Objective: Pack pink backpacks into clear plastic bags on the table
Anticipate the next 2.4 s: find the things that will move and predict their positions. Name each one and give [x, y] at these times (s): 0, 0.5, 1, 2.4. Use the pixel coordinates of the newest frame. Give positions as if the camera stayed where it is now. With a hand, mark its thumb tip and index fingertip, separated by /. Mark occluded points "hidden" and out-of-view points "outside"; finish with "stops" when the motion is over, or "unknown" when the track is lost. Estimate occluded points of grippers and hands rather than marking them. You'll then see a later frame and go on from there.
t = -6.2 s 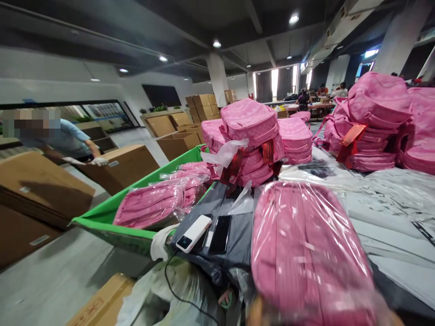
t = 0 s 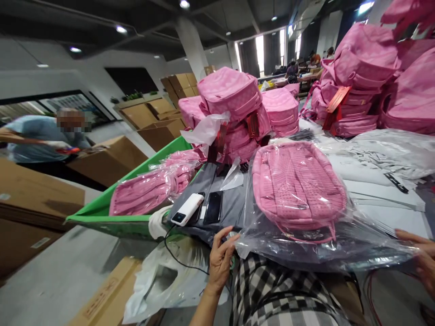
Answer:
left hand: [233, 245]/[238, 240] [235, 255]/[244, 244] [235, 245]/[245, 250] [290, 242]/[287, 245]

